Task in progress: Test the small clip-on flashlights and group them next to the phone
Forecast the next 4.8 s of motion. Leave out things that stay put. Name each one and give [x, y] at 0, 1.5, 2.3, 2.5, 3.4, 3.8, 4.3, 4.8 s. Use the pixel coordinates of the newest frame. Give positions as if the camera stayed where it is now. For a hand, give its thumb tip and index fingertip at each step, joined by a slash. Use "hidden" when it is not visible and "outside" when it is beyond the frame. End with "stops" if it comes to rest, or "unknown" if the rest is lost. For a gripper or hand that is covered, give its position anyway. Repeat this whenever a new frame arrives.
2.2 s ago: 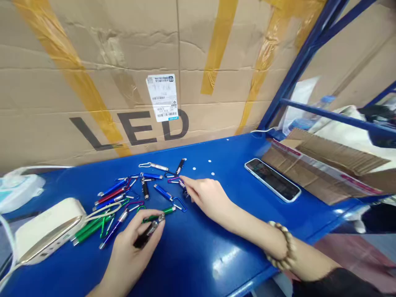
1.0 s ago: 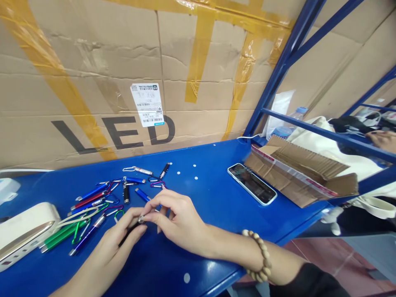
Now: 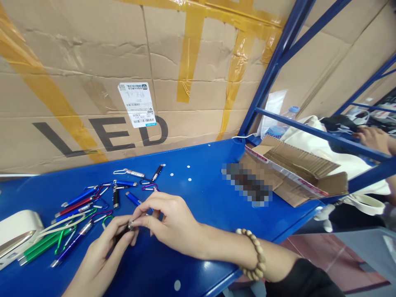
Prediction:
black mini flashlight: [124, 231] [133, 243] [134, 235] [136, 237] [137, 239] [138, 241] [134, 235] [139, 243]
left hand: [134, 228]/[133, 230] [132, 242]/[145, 232] [136, 238]/[147, 230] [136, 240]/[145, 231] [124, 250]/[147, 227] [132, 243]/[143, 232] [132, 237]/[144, 228] [134, 242]/[145, 228]
right hand: [133, 220]/[131, 222] [127, 242]/[144, 257] [143, 229]/[141, 234] [144, 232]/[148, 236] [143, 244]/[150, 259] [136, 240]/[145, 256] [146, 234]/[142, 228] [145, 239]/[154, 242]

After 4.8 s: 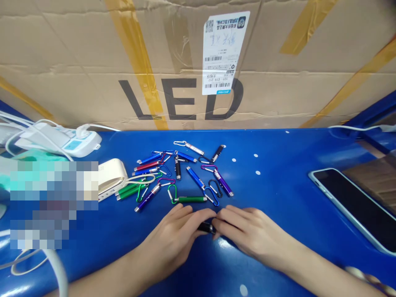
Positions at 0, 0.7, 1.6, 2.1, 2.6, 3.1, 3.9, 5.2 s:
black mini flashlight: [206, 228] hidden [203, 222] [210, 233] [210, 226] [204, 220] [205, 231] [191, 214]
left hand: [203, 226]/[214, 215] [200, 241]/[215, 233] [204, 222]/[214, 211] [203, 229]/[219, 229] [203, 228]/[222, 216] [201, 222]/[214, 220] [202, 230]/[215, 229] [200, 214]/[197, 207]
right hand: [216, 230]/[218, 231] [207, 233]/[219, 261] [216, 222]/[212, 230] [219, 227]/[211, 242] [209, 224]/[218, 250] [212, 228]/[213, 222] [217, 232]/[223, 238] unknown

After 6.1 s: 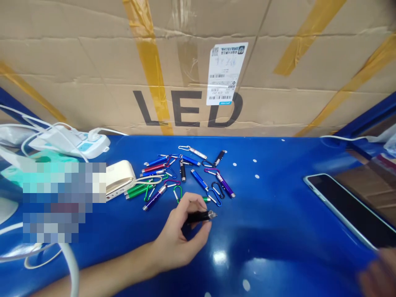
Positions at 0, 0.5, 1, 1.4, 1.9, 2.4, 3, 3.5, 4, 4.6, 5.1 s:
black mini flashlight: [199, 217] [204, 223] [202, 220] [192, 209] [189, 214] [196, 225] [199, 237] [194, 221] [201, 228] [201, 229] [199, 225]
black carabiner clip: [218, 191] [218, 191] [218, 191] [222, 195] [212, 216] [212, 222] [213, 226] [217, 219] [219, 216] [214, 225] [213, 219]
left hand: [206, 219]/[205, 212] [210, 228]/[211, 219] [211, 225]/[209, 217] [205, 210]/[203, 197] [203, 210]/[193, 219] [202, 220]/[201, 231] [197, 227]/[202, 238] [204, 218]/[200, 226] [206, 228]/[199, 237] [203, 239]/[190, 237] [207, 235]/[191, 233]

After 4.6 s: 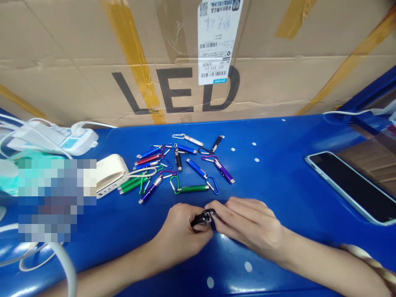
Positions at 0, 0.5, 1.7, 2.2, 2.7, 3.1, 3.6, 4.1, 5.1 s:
black mini flashlight: [200, 219] [198, 215] [194, 201] [194, 200] [193, 198] [187, 179] [188, 183] [180, 185] [187, 175]
black carabiner clip: [213, 214] [212, 209] [209, 201] [209, 198] [217, 182] hidden hidden hidden hidden
left hand: [203, 229]/[189, 228] [207, 224]/[190, 224] [211, 200]/[203, 210] [207, 192]/[204, 208] [203, 196]/[200, 202] [190, 182]/[193, 178] [191, 184]/[194, 183] [189, 182]/[195, 184] [181, 174]/[176, 177]
right hand: [215, 216]/[207, 207] [215, 213]/[208, 204] [216, 207]/[205, 199] [213, 210]/[202, 194] [226, 181]/[217, 178] [229, 174]/[222, 167] [230, 177]/[222, 169] [229, 177]/[222, 171] [227, 180]/[223, 172]

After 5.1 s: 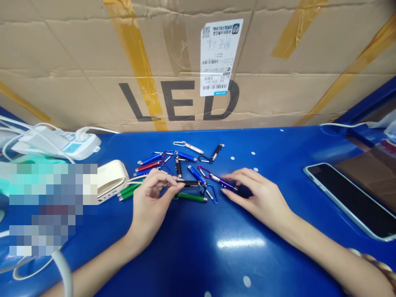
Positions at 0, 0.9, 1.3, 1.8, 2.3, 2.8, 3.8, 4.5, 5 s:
black mini flashlight: [187, 184] [205, 201] [204, 200] [228, 167] [223, 170] [229, 170] [216, 189] [215, 190] [232, 171]
black carabiner clip: hidden hidden hidden hidden hidden [253, 180] [234, 191] [240, 181] [251, 162]
green clip-on flashlight: [192, 197] hidden hidden [193, 198] [185, 183] [195, 187] [194, 189] [195, 196] [200, 197]
left hand: [181, 183]/[176, 185] [199, 200]/[189, 194] [201, 199]/[195, 195] [191, 198]/[193, 193] [183, 189]/[187, 186] [189, 191]/[191, 191] [187, 189]/[194, 185] [185, 184]/[193, 179] [187, 188]/[194, 188]
right hand: [226, 189]/[223, 181] [218, 206]/[210, 198] [222, 207]/[216, 201] [241, 174]/[237, 167] [236, 175]/[234, 170] [241, 179]/[237, 173] [234, 195]/[225, 188] [228, 183]/[224, 183] [244, 161]/[241, 161]

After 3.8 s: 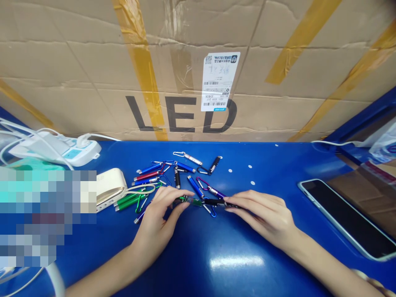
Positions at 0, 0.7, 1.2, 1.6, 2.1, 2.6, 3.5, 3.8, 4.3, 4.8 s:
black mini flashlight: [214, 202] [213, 203] [230, 184] [237, 173] [220, 186] [220, 186] [220, 186] [220, 186] [220, 186] [216, 183]
black carabiner clip: [232, 205] [237, 195] [248, 176] [257, 183] [239, 199] [239, 199] [239, 199] [239, 199] [239, 199] hidden
green clip-on flashlight: [192, 201] [193, 209] [198, 209] [192, 202] [185, 192] stops
left hand: [185, 201]/[193, 197] [184, 196]/[192, 191] [186, 200]/[193, 200] [180, 197]/[185, 198] [204, 242]/[197, 246] [207, 252]/[196, 249] [211, 249]/[196, 250] [210, 248]/[197, 249] [190, 217]/[192, 210] [182, 206]/[183, 199]
right hand: [231, 209]/[223, 202] [226, 197]/[222, 196] [242, 175]/[238, 175] [242, 177]/[236, 170] [220, 229]/[206, 232] [218, 235]/[206, 231] [216, 232]/[206, 231] [216, 231]/[206, 229] [218, 222]/[209, 223] [227, 201]/[221, 190]

